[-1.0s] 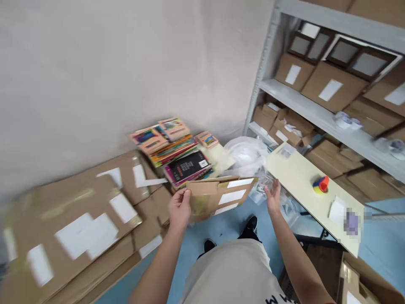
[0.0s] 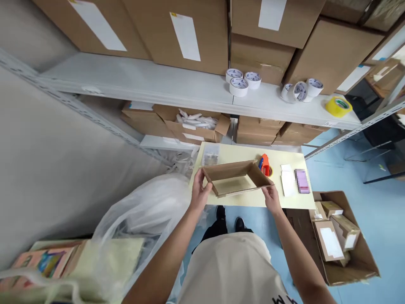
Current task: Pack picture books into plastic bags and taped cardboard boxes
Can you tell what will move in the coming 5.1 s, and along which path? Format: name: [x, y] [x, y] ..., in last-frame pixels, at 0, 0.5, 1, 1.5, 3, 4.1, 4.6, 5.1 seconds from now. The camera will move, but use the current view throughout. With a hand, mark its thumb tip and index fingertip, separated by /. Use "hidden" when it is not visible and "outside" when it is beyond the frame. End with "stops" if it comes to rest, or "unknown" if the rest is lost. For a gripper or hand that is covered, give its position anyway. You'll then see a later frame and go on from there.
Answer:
small cardboard box with white labels: [235, 178] [237, 170] [239, 169] [240, 171] [241, 181] [250, 184] [250, 184] [252, 179]
orange and blue tape dispenser: [265, 165] [265, 165] [265, 165] [265, 165] [266, 164] [266, 174] stops
right hand: [264, 187]/[263, 178] [260, 189]/[262, 177] [258, 190]/[258, 175] [253, 182]/[254, 170] [262, 168]/[265, 162] [269, 165]/[270, 171] [266, 169]/[268, 172] [267, 169]/[268, 172]

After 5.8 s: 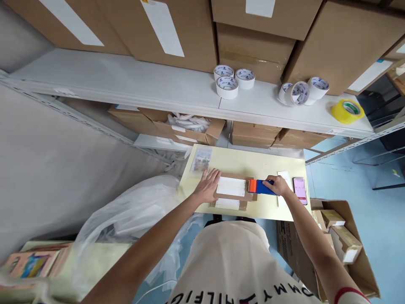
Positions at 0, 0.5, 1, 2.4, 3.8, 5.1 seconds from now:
small cardboard box with white labels: [232, 191] [238, 185] [242, 185] [228, 186] [224, 194] [223, 184]
orange and blue tape dispenser: [261, 187] [270, 194] [262, 181] [266, 179] stops
left hand: [220, 199]/[224, 173] [246, 204]/[252, 184] [251, 201]/[253, 182] [211, 191]/[209, 178] [211, 191]/[210, 179] [199, 169]/[195, 166]
right hand: [263, 181]/[265, 184] [271, 187]/[274, 189] [270, 187]/[269, 179] unknown

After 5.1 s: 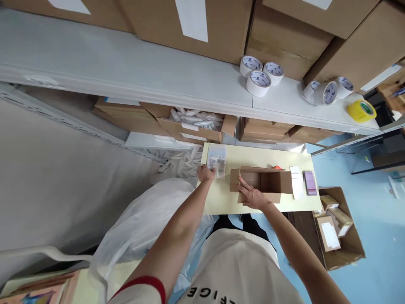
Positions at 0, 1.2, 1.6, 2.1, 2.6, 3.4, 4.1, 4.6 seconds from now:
small cardboard box with white labels: [261, 183] [256, 184] [257, 184] [260, 183] [258, 180] [254, 180] [253, 180] [258, 183]
orange and blue tape dispenser: [277, 168] [277, 168] [277, 168] [277, 168] [277, 168] [277, 168] [272, 172] [262, 173]
picture book in clear plastic bag: [216, 161] [268, 182] [266, 183] [263, 183] [263, 183] hidden hidden hidden
left hand: [214, 168]/[208, 165] [251, 176]/[253, 173] [252, 182]/[253, 174] [236, 187]/[223, 177] [244, 196]/[244, 190] [247, 186]/[249, 173] [257, 191]/[252, 173] [262, 185]/[257, 176]
right hand: [245, 205]/[235, 187] [267, 196]/[279, 179] [268, 195]/[279, 178] [279, 189]/[283, 175] [277, 195]/[271, 186] [269, 182]/[266, 172] [282, 176]/[280, 175] [274, 166]/[279, 174]

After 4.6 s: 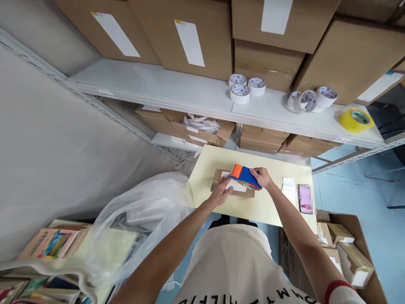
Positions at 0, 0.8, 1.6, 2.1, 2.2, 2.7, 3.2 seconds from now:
small cardboard box with white labels: [234, 184] [231, 185] [231, 185] [233, 185] [232, 185] [233, 183] [226, 180]
orange and blue tape dispenser: [246, 177] [247, 180] [247, 182] [245, 183] [246, 183] [245, 182] [259, 184]
left hand: [236, 186]/[237, 178] [237, 173]/[234, 176] [210, 174]/[209, 180] [212, 180]/[213, 180] [211, 180]/[213, 177] [227, 197]/[227, 168] [222, 194]/[221, 167]
right hand: [248, 168]/[255, 178] [251, 173]/[259, 181] [248, 179]/[257, 185] [247, 180]/[255, 185] [247, 179]/[255, 185] [245, 180]/[253, 183] [259, 182]/[267, 187]

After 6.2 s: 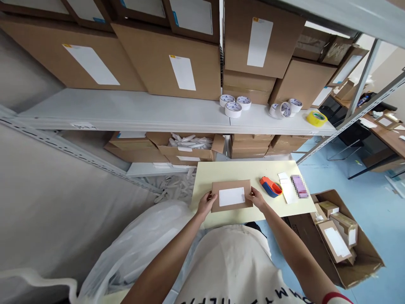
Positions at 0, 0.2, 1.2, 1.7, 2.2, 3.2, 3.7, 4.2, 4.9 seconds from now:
small cardboard box with white labels: [232, 195] [231, 192] [220, 201] [220, 201] [222, 198] [235, 189] [237, 189] [233, 185] [235, 183]
orange and blue tape dispenser: [271, 187] [271, 187] [276, 188] [269, 202] [253, 221] [259, 180] [261, 196] [260, 192] [261, 204]
left hand: [216, 194]/[215, 191] [217, 195]/[214, 190] [271, 178]/[266, 180] [261, 189]/[258, 190] [246, 190]/[242, 191] [247, 171]/[246, 168] [250, 175]/[249, 166] [239, 176]/[232, 165] [246, 178]/[238, 170]

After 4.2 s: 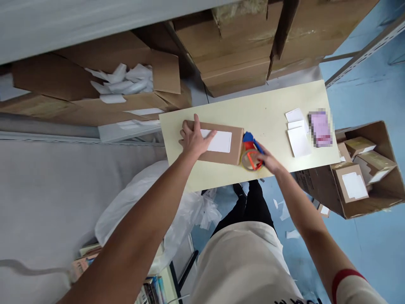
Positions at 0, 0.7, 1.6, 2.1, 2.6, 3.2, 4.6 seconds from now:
small cardboard box with white labels: [214, 142] [215, 140] [220, 140] [210, 138] [214, 139] [215, 141] [176, 176]
orange and blue tape dispenser: [252, 151] [252, 166] [250, 180] [249, 139] [248, 157] [258, 176] hidden
left hand: [216, 131]/[201, 112] [227, 132]/[215, 120] [222, 129]/[213, 110] [215, 136]/[208, 116] [215, 138]/[198, 121] [227, 144]/[221, 126] unknown
right hand: [254, 158]/[252, 142] [257, 175]/[257, 154] [257, 189]/[255, 167] [255, 148]/[247, 131] [250, 163]/[251, 144] [264, 175]/[252, 156] [266, 54]/outside

